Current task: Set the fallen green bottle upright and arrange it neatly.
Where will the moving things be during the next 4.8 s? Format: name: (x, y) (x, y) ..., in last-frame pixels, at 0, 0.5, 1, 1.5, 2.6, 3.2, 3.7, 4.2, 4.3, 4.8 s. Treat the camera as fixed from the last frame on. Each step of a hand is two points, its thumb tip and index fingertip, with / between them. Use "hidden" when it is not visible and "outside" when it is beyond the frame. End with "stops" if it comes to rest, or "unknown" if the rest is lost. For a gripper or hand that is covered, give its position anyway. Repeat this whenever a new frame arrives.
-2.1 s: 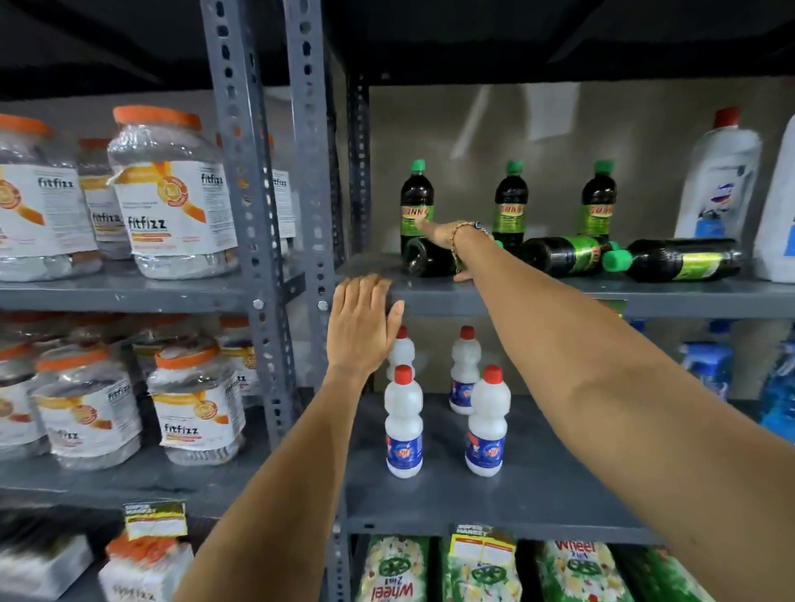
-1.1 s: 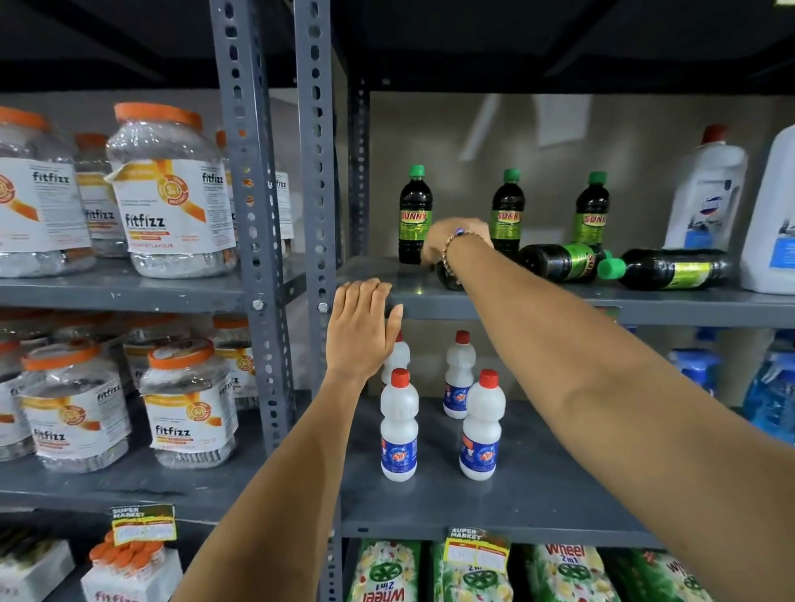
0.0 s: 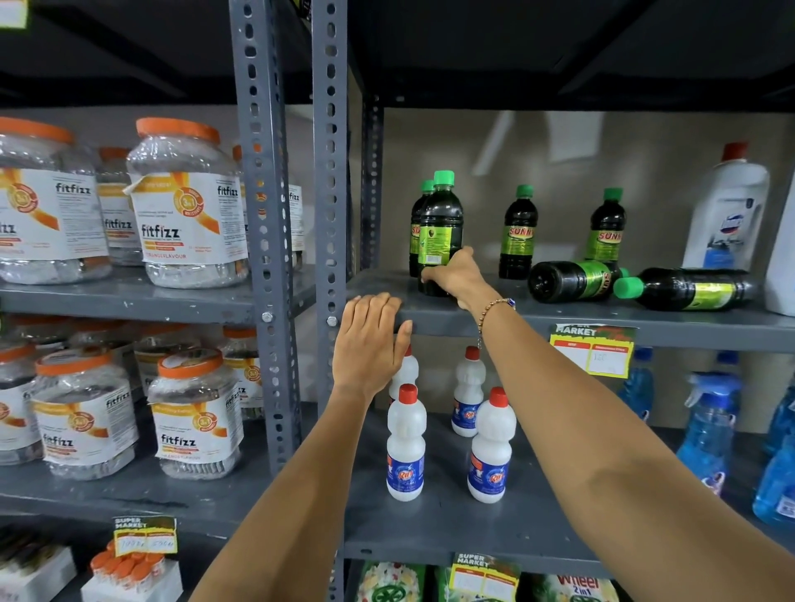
left hand: (401, 317)/(387, 305) (401, 319)/(387, 305) (403, 316)/(387, 306) (403, 318)/(387, 305) (407, 299)/(397, 293) (431, 283)/(417, 279) (432, 291)/(411, 284) (432, 293)/(412, 284) (432, 292)/(413, 281) (479, 291)/(478, 288)
right hand: (419, 277)/(455, 257) (419, 267)/(460, 252) (410, 279)/(448, 263) (409, 287)/(445, 265) (430, 290)/(463, 265) (437, 286)/(445, 275) (438, 291)/(448, 278) (444, 294)/(447, 282) (446, 294)/(448, 279) (542, 247)/(587, 250)

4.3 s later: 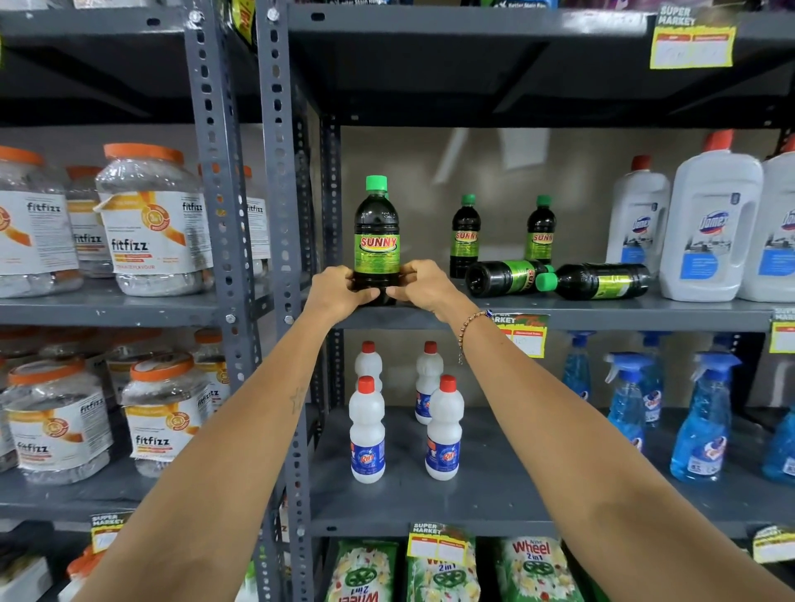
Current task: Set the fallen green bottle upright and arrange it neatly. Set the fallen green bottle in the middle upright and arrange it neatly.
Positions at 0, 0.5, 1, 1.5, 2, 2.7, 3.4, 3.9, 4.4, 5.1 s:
dark Sunny bottle with green cap: (506, 278) (506, 278) (503, 284) (483, 289) (476, 243) stops
left hand: (377, 291)/(362, 282) (411, 288)/(412, 285) (448, 313)/(431, 306) stops
right hand: (388, 292)/(391, 279) (472, 249)/(510, 251) (477, 264)/(488, 276) (471, 282)/(484, 273) (463, 246)/(493, 239) (465, 275)/(494, 256) (463, 278)/(501, 260) (466, 280)/(494, 266) (461, 284)/(493, 268) (462, 287)/(495, 271)

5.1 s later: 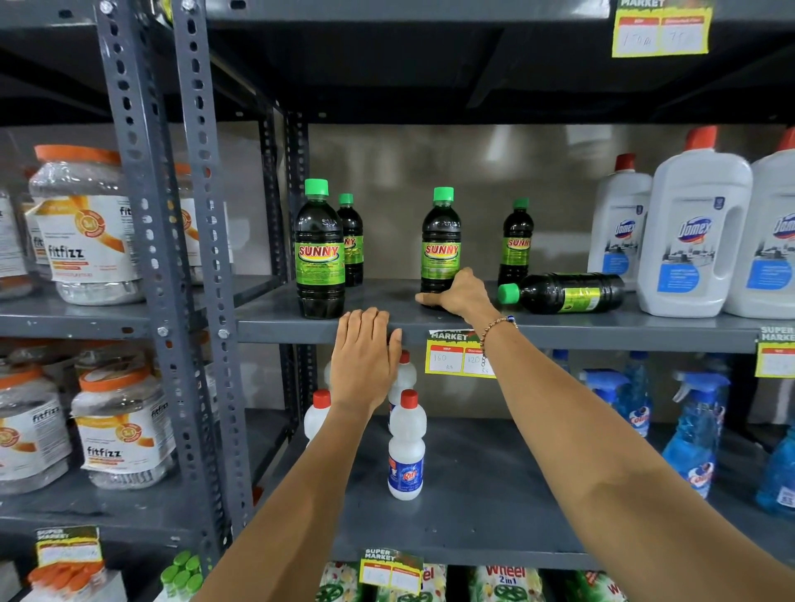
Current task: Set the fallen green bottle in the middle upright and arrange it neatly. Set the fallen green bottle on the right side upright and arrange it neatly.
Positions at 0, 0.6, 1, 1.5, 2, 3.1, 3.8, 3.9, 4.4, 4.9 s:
dark Sunny bottle with green cap: (566, 293) (566, 293) (566, 293) (566, 293) (566, 293) (544, 293) (548, 251) stops
left hand: (393, 330)/(379, 321) (440, 295)/(423, 280) (445, 298)/(425, 277) (449, 305)/(426, 282) (439, 287)/(440, 296) (538, 331)/(517, 323) stops
right hand: (417, 298)/(457, 280) (445, 290)/(450, 281) (452, 293)/(453, 283) (458, 300)/(455, 292) (496, 290)/(494, 275) (573, 315)/(557, 273) (534, 272)/(564, 259) (534, 285)/(561, 264) (536, 294)/(564, 275) (528, 299)/(563, 274)

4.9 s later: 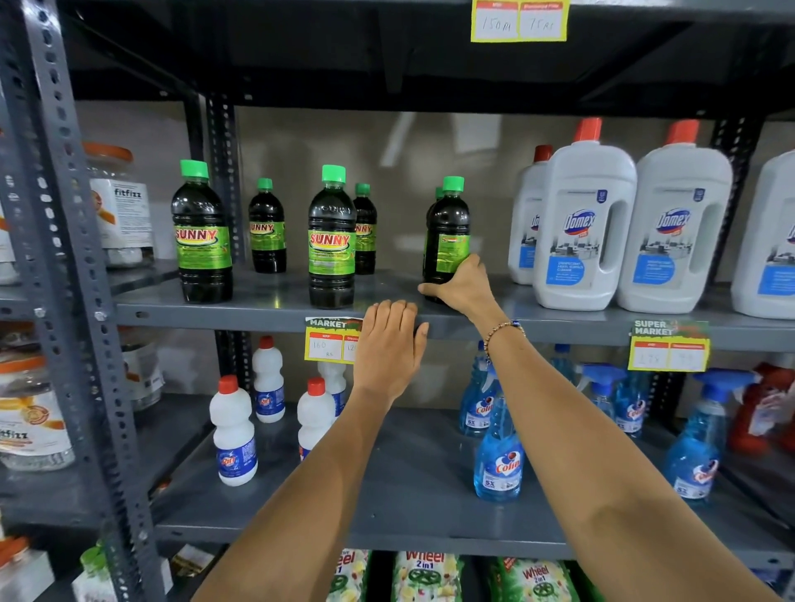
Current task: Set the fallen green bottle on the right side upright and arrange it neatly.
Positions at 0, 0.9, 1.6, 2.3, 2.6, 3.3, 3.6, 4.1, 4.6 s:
left hand: (420, 322)/(405, 312) (419, 322)/(406, 311) (420, 323)/(406, 311) (420, 324)/(407, 312) (427, 309)/(417, 304) (439, 294)/(430, 277) (443, 299)/(432, 279) (443, 301)/(433, 283) (438, 294)/(428, 280)
right hand: (421, 288)/(463, 265) (425, 287)/(456, 269) (427, 290)/(460, 269) (427, 289)/(459, 270) (436, 287)/(465, 266) (451, 290)/(462, 272) (455, 293)/(466, 274) (456, 297)/(467, 278) (463, 290)/(481, 272)

